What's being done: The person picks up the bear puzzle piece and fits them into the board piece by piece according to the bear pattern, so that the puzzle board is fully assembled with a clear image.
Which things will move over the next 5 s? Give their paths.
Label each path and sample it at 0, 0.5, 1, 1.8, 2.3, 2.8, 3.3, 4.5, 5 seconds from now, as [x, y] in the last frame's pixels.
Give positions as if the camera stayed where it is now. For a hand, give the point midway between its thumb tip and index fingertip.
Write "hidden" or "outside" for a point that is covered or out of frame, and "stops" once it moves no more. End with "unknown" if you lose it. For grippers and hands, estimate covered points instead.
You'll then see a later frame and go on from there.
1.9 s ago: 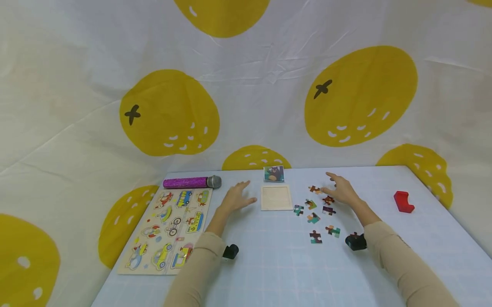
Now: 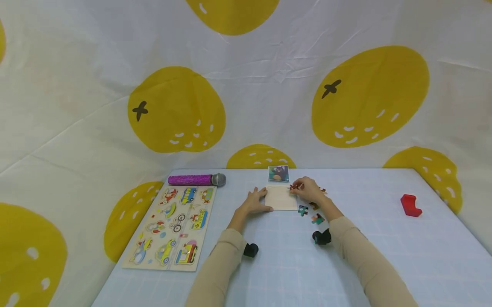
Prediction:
brown bear-face puzzle piece: [295, 188] [281, 187] stops
dark purple corner puzzle piece: [333, 211] [333, 211] [333, 211] [333, 211] [333, 211] [333, 211] [331, 209] [315, 174] [301, 176]
right hand: [292, 189] [277, 190] [280, 190] [280, 192] [281, 191] [312, 188] [333, 211] [320, 175] [302, 176]

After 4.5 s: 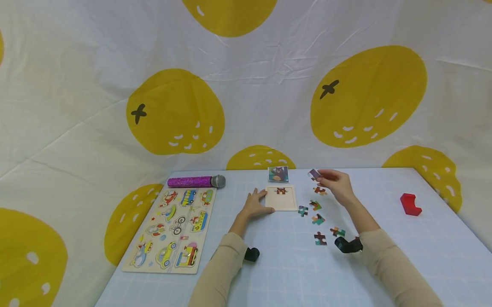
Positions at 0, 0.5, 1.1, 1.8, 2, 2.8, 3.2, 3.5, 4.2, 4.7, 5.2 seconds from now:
dark purple corner puzzle piece: [314, 174] [301, 176] [291, 187] [291, 188] [290, 189] [290, 191] [290, 191] [290, 191] [289, 191] [289, 191] hidden
right hand: [319, 175] [302, 177] [291, 188] [290, 190] [291, 190] [288, 192] [288, 193] [288, 193] [288, 194] [287, 195] [284, 194]

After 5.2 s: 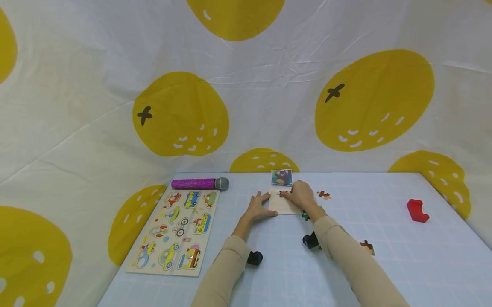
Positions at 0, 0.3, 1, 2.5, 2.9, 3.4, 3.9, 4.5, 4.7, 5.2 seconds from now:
teal puzzle piece: [305, 216] [305, 216] [305, 216] [306, 203] [302, 187] [303, 177] [302, 178] [302, 179] [293, 196] [292, 206]
right hand: [287, 198] [284, 194] [286, 196] [303, 206] [301, 189] [302, 178] [304, 176] [301, 179] [294, 194] [293, 207]

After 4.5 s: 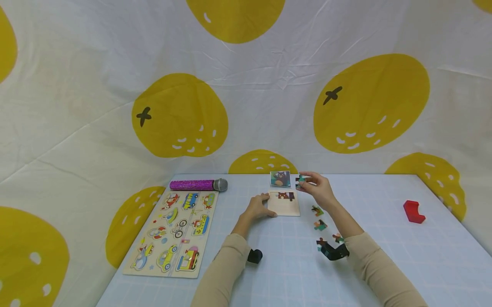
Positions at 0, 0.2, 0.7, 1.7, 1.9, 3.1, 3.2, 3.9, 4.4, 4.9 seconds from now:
teal puzzle piece: [301, 180] [291, 197] [290, 207] stops
right hand: [300, 180] [292, 195] [291, 208] [289, 212] [289, 210] [292, 209] [292, 208] [290, 211] [291, 214] [295, 216]

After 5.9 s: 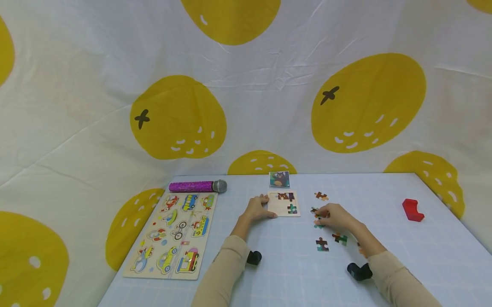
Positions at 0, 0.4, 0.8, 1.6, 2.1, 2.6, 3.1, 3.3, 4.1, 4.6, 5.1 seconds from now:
green and yellow puzzle piece: [315, 211] [317, 210] [318, 201] [309, 184] [300, 188] [280, 188] [274, 192] [274, 193] stops
right hand: [316, 220] [315, 213] [318, 204] [314, 183] [299, 184] [277, 187] [271, 192] [271, 194] [272, 199] stops

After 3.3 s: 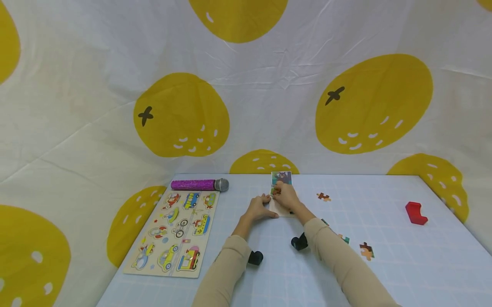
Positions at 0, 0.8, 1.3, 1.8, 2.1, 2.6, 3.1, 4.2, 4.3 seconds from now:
right hand: [273, 194] [274, 199] [274, 200] [274, 201] [274, 199] [274, 199] [273, 200] [278, 202] [279, 202]

